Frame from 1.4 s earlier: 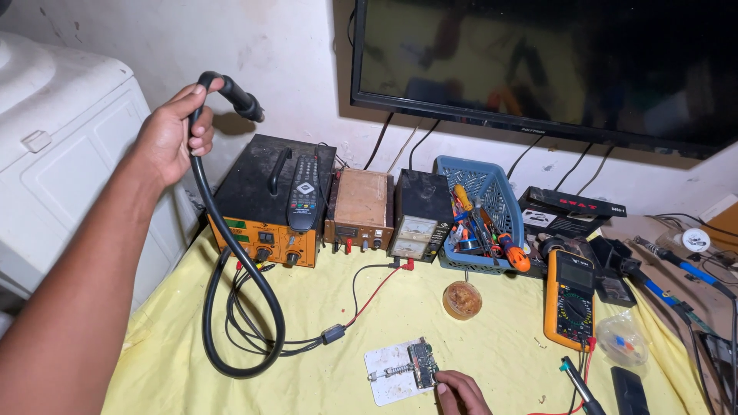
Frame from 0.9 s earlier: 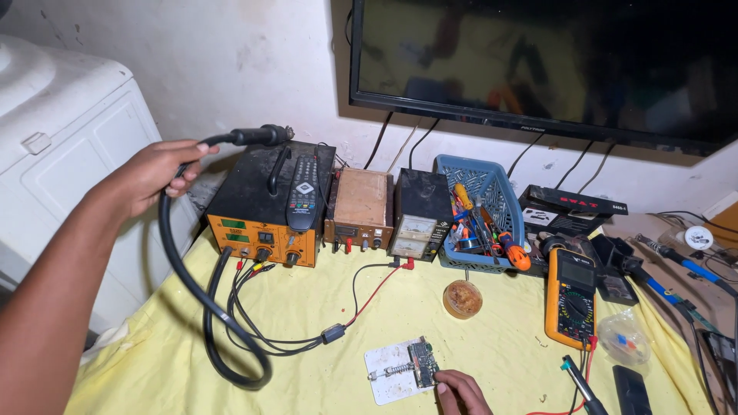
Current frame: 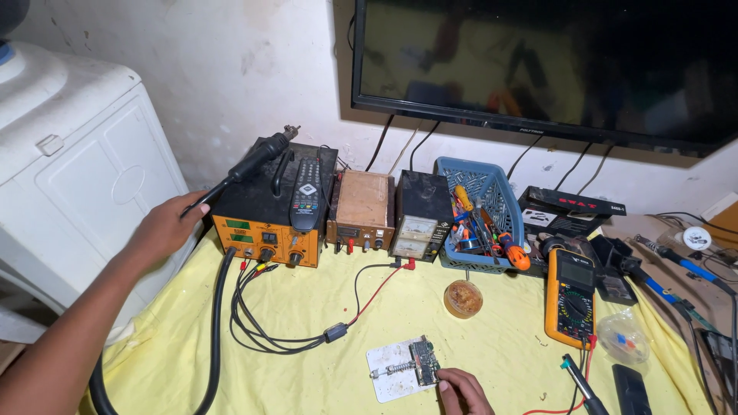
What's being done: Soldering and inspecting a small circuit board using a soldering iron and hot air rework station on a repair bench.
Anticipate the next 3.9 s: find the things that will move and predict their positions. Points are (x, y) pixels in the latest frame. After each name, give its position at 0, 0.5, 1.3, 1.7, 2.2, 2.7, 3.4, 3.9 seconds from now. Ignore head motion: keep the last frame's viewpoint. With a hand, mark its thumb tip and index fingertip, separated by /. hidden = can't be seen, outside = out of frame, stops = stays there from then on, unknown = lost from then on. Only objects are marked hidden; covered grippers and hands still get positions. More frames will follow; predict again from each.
black hot air gun with hose: (256, 158) (260, 155) (265, 161) (248, 178) (251, 174) stops
left hand: (205, 204)/(211, 192) (210, 191)/(215, 183) (230, 189)/(232, 189) (204, 213)/(210, 202) (236, 205)/(220, 187) (273, 246)/(255, 190) (274, 227)/(253, 184) (243, 195)/(237, 172)

